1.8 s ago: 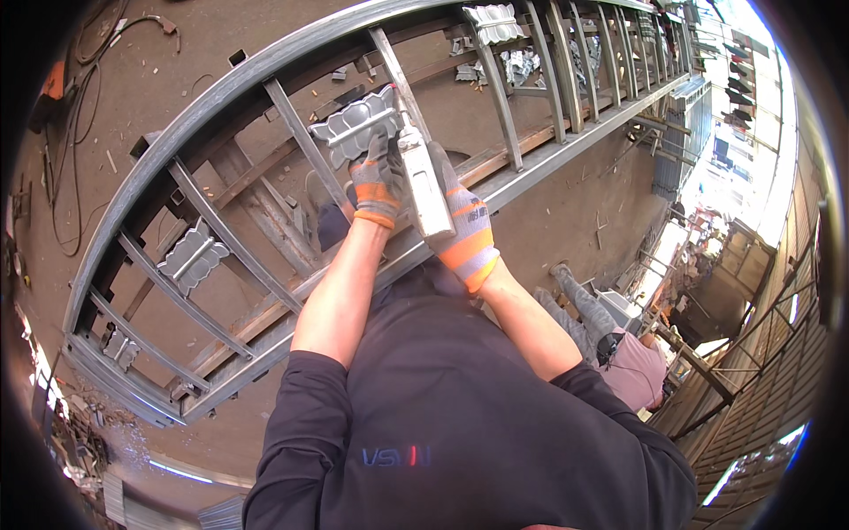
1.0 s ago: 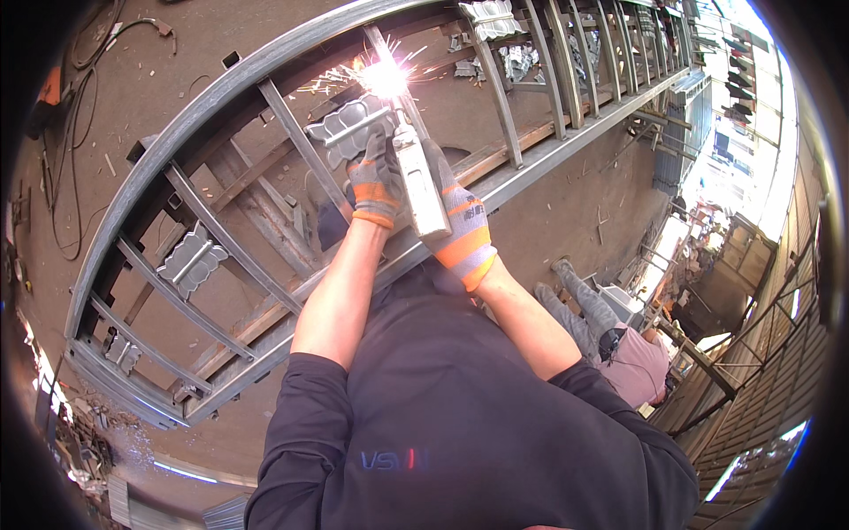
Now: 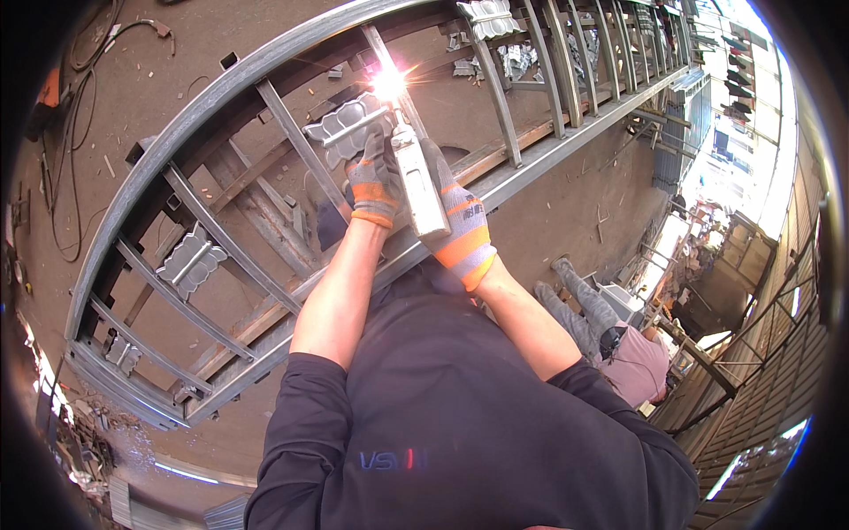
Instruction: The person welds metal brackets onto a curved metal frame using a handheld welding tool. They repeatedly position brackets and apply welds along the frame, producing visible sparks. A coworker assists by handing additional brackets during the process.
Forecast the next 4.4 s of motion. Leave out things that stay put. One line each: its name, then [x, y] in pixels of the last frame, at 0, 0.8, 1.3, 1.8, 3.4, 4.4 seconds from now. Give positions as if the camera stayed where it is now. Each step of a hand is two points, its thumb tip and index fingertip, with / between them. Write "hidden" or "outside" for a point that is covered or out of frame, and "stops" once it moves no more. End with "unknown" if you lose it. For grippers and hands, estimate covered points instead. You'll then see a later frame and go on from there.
white handheld welding gun: [419, 185] [440, 225] [437, 224] [436, 223] [418, 230] [402, 184]
left hand: [369, 131]/[377, 128] [367, 132]/[367, 123] [361, 141]/[372, 134] [371, 157]/[383, 154] [327, 175]/[314, 166] [314, 182]/[318, 174]
right hand: [418, 209]/[420, 161] [435, 245]/[438, 224] [432, 243]/[437, 224] [427, 250]/[432, 232] [420, 250]/[411, 191] [405, 212]/[388, 150]

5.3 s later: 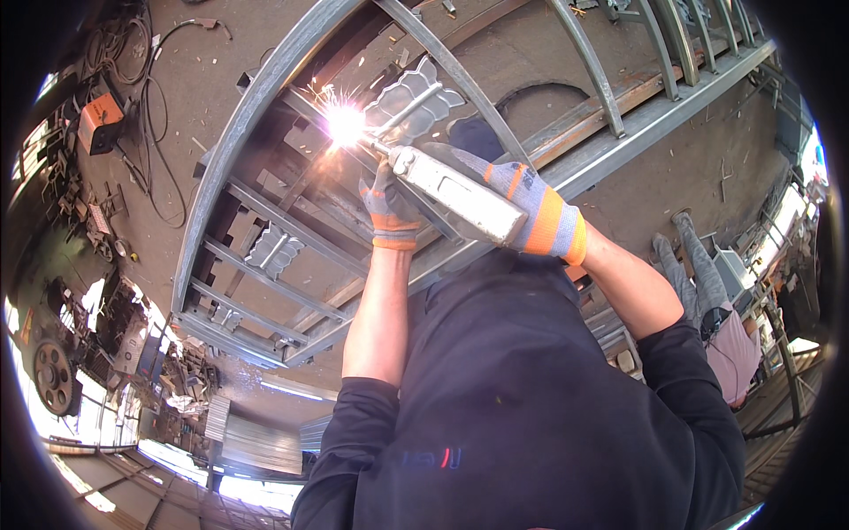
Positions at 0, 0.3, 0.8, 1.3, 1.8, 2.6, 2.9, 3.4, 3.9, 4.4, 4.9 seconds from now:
white handheld welding gun: [456, 193] [456, 193] [456, 193] [491, 203] [502, 220] [495, 217] [496, 217] [497, 218] [496, 219] [496, 219] [550, 224]
left hand: [383, 161]/[386, 149] [385, 160]/[387, 147] [389, 161]/[389, 147] [386, 154]/[391, 145] [395, 171]/[406, 160] [405, 187]/[419, 178] [409, 187]/[423, 176] [419, 200]/[419, 170] [418, 209]/[412, 168] [418, 207]/[407, 166] [428, 210]/[410, 184]
right hand: [467, 221]/[434, 152] [470, 221]/[437, 147] [473, 223]/[445, 158] [490, 226]/[465, 156] [503, 247]/[478, 182] [497, 247]/[469, 186] [497, 250]/[469, 185] [500, 248]/[472, 185] [498, 253]/[470, 189] [497, 253]/[469, 190] [542, 256]/[528, 198]

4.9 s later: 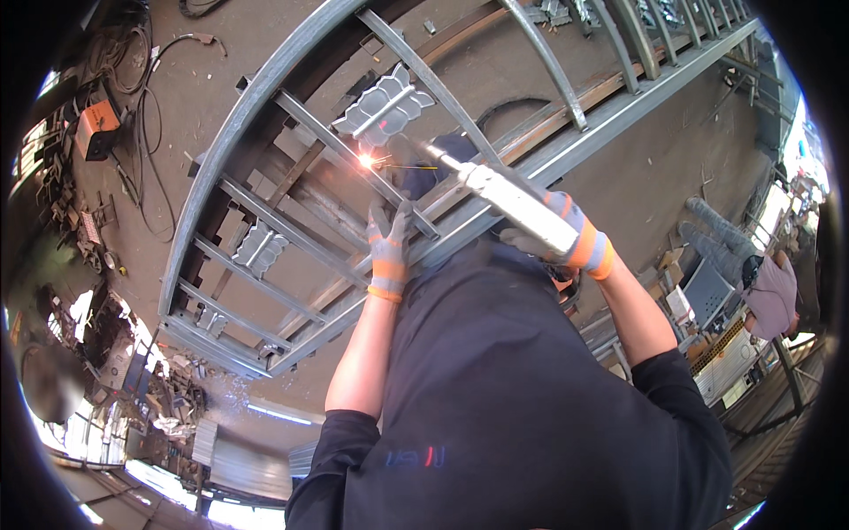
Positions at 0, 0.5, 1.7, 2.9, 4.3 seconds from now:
white handheld welding gun: [517, 208] [727, 193] [798, 168] [681, 84] [638, 57]
silver butterfly-shaped metal bracket: hidden outside outside [544, 6] [538, 9]
left hand: [405, 209]/[390, 187] [394, 182]/[359, 164] outside [545, 19]/[536, 13] [534, 26]/[543, 27]
right hand: [513, 240]/[495, 185] [699, 209]/[699, 180] [780, 183]/[780, 163] [677, 107]/[669, 67] [651, 86]/[626, 39]

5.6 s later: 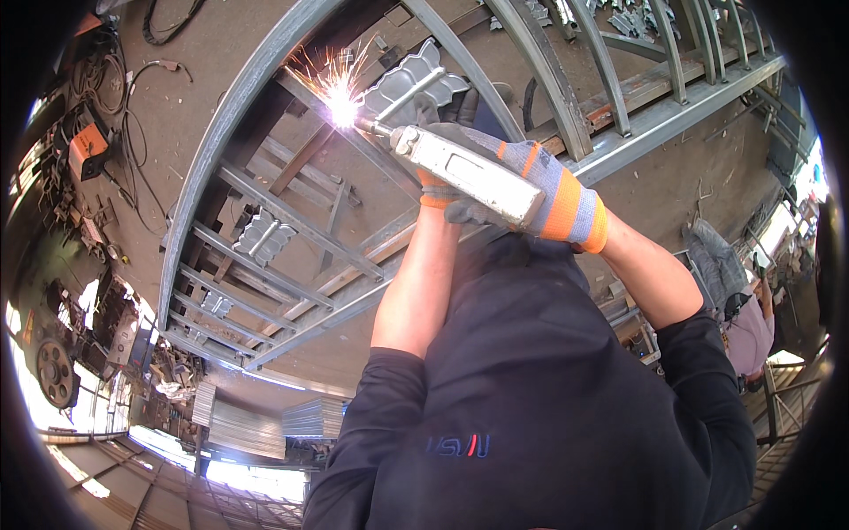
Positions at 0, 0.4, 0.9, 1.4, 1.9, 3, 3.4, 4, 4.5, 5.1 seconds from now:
white handheld welding gun: [466, 175] [465, 175] [465, 176] [463, 175] [514, 206] [503, 202] stops
left hand: [429, 113]/[458, 81] [419, 108]/[449, 86] [414, 108]/[457, 86] [420, 105]/[464, 85] [421, 97]/[429, 82] [452, 94]/[455, 73] [454, 96]/[459, 74] [453, 93]/[465, 73] [466, 95]/[467, 76] [468, 97]/[467, 76]
right hand: [467, 214]/[440, 136] [472, 210]/[442, 136] [468, 209]/[442, 138] [464, 206]/[441, 136] [522, 241]/[502, 180] [519, 245]/[484, 175] [508, 243]/[477, 174] [513, 242]/[480, 174] [510, 253]/[479, 176] [509, 246]/[480, 178]

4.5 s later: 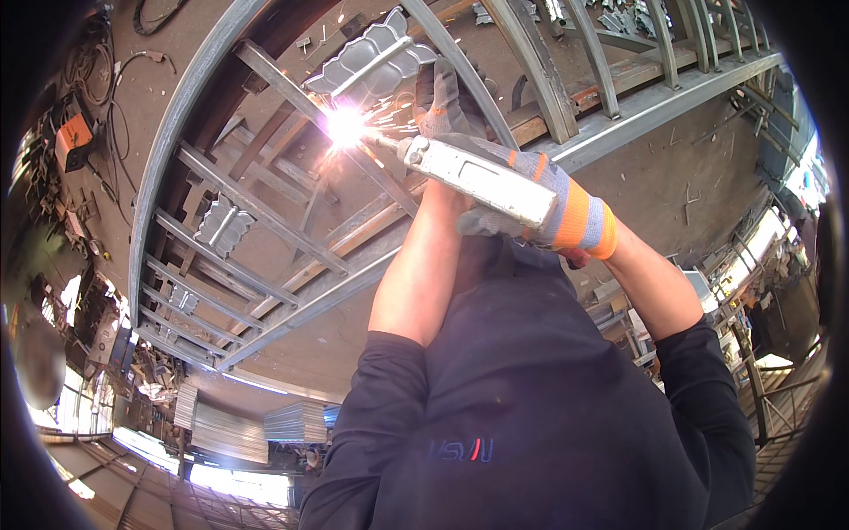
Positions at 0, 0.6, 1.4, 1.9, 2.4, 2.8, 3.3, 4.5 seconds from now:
white handheld welding gun: [476, 179] [475, 181] [517, 151] [489, 117] [475, 120] [472, 121] [478, 121] [494, 177]
left hand: [439, 72]/[441, 54] [440, 73]/[441, 53] [445, 61]/[444, 59] [455, 55]/[460, 57] [451, 61]/[462, 64] [445, 59]/[455, 60] stops
right hand: [482, 237]/[448, 152] [482, 231]/[449, 154] [500, 187]/[508, 116] [481, 157]/[482, 121] [473, 158]/[481, 131] [473, 158]/[479, 140] [478, 161]/[486, 132] [483, 208]/[492, 167]

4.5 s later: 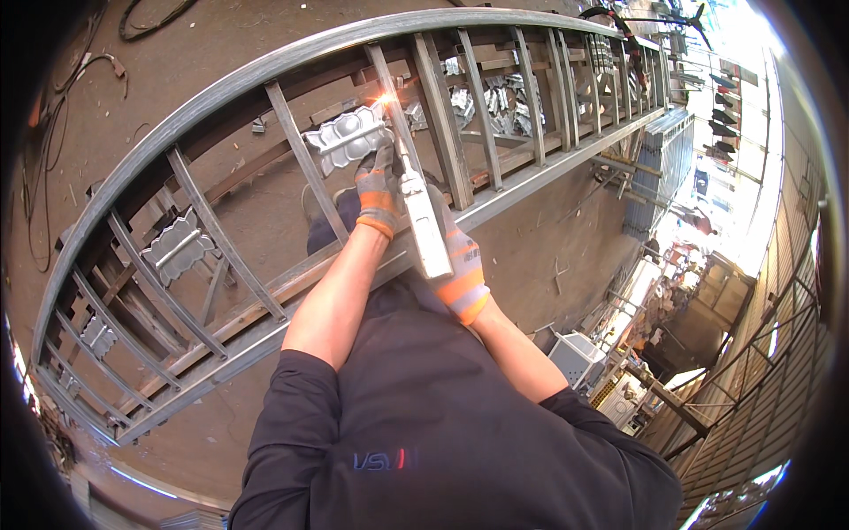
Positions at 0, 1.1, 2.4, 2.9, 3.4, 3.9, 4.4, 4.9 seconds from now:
white handheld welding gun: [424, 225] [421, 230] [421, 231] [429, 243] [439, 221] [400, 210] stops
left hand: [387, 144]/[391, 145] [389, 181]/[406, 181] [392, 178]/[409, 183] [385, 196]/[387, 176] [228, 28]/[205, 25] [230, 34]/[211, 28] stops
right hand: [416, 249]/[424, 218] [412, 257]/[421, 238] [411, 258]/[418, 249] [419, 262]/[427, 232] [422, 238]/[435, 198] [394, 229]/[394, 208] stops

